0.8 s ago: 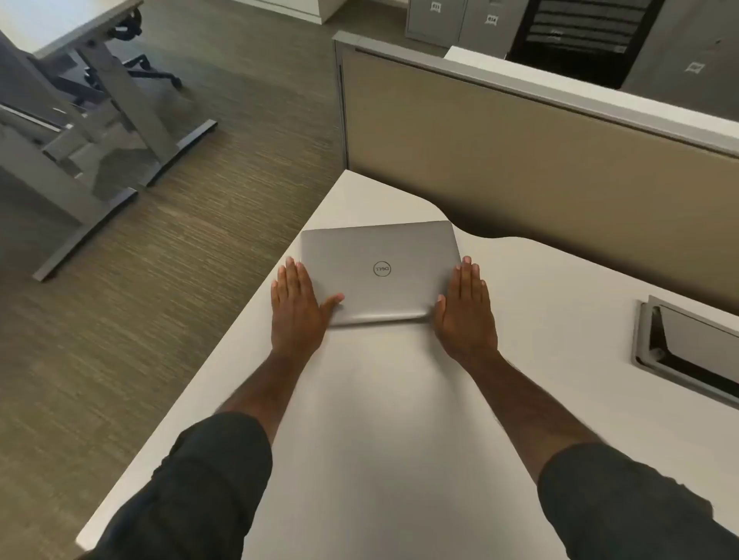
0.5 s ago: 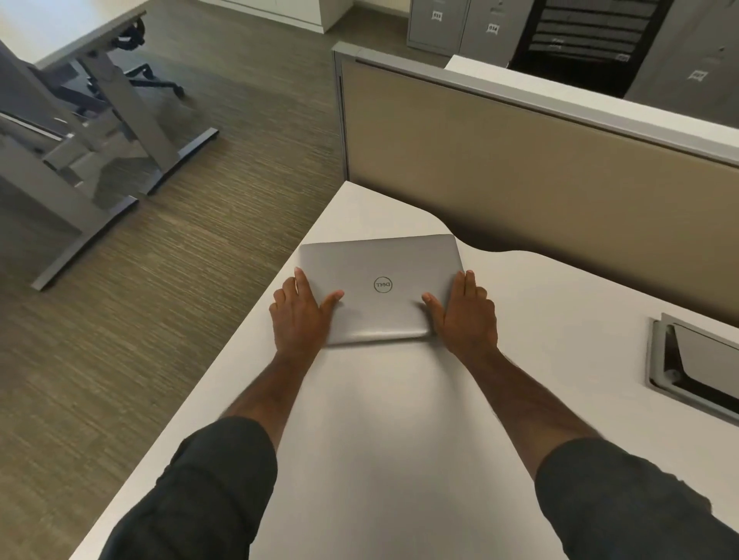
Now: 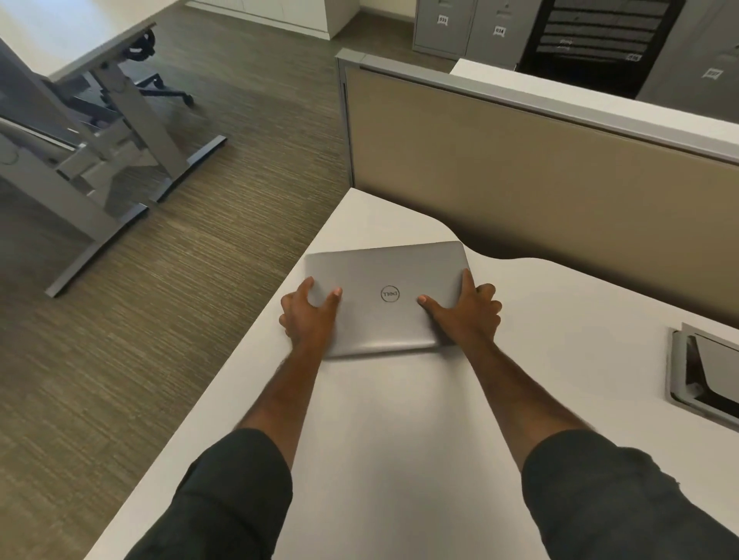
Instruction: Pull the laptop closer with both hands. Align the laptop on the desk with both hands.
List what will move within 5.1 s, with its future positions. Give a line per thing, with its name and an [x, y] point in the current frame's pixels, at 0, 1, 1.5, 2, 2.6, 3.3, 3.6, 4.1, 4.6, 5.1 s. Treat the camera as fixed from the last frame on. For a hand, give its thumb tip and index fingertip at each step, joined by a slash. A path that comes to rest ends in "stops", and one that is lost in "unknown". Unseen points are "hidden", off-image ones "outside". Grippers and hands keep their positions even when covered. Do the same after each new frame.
closed silver Dell laptop: [390, 296] [400, 327] [416, 381] [439, 461] outside outside outside outside stops
left hand: [338, 290]/[312, 282] [347, 330]/[312, 298] [357, 387]/[319, 345] [370, 465]/[328, 410] outside/[354, 500] outside/[369, 548] outside/[373, 549] outside/[370, 554] outside outside/[343, 556]
right hand: [420, 298]/[466, 277] [433, 331]/[487, 302] [456, 391]/[514, 352] [485, 472]/[551, 422] outside/[601, 527] outside outside outside outside outside

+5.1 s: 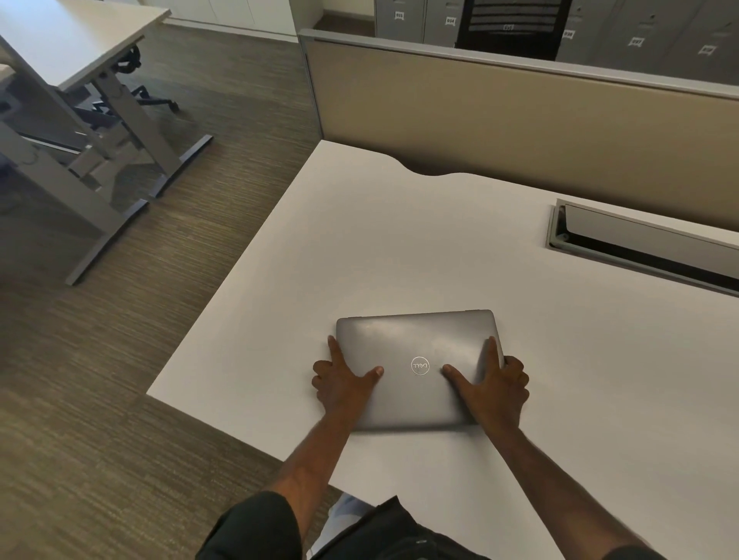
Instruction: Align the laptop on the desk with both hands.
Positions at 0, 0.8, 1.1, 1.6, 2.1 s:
closed silver Dell laptop: [420, 367] [419, 370] [430, 370] [446, 373] [447, 373]
left hand: [382, 369]/[329, 339] [380, 369]/[336, 324] [387, 363]/[346, 312] [403, 361]/[371, 320] [404, 361]/[376, 323]
right hand: [444, 369]/[491, 343] [445, 371]/[497, 345] [458, 376]/[516, 357] [476, 385]/[535, 375] [478, 386]/[531, 374]

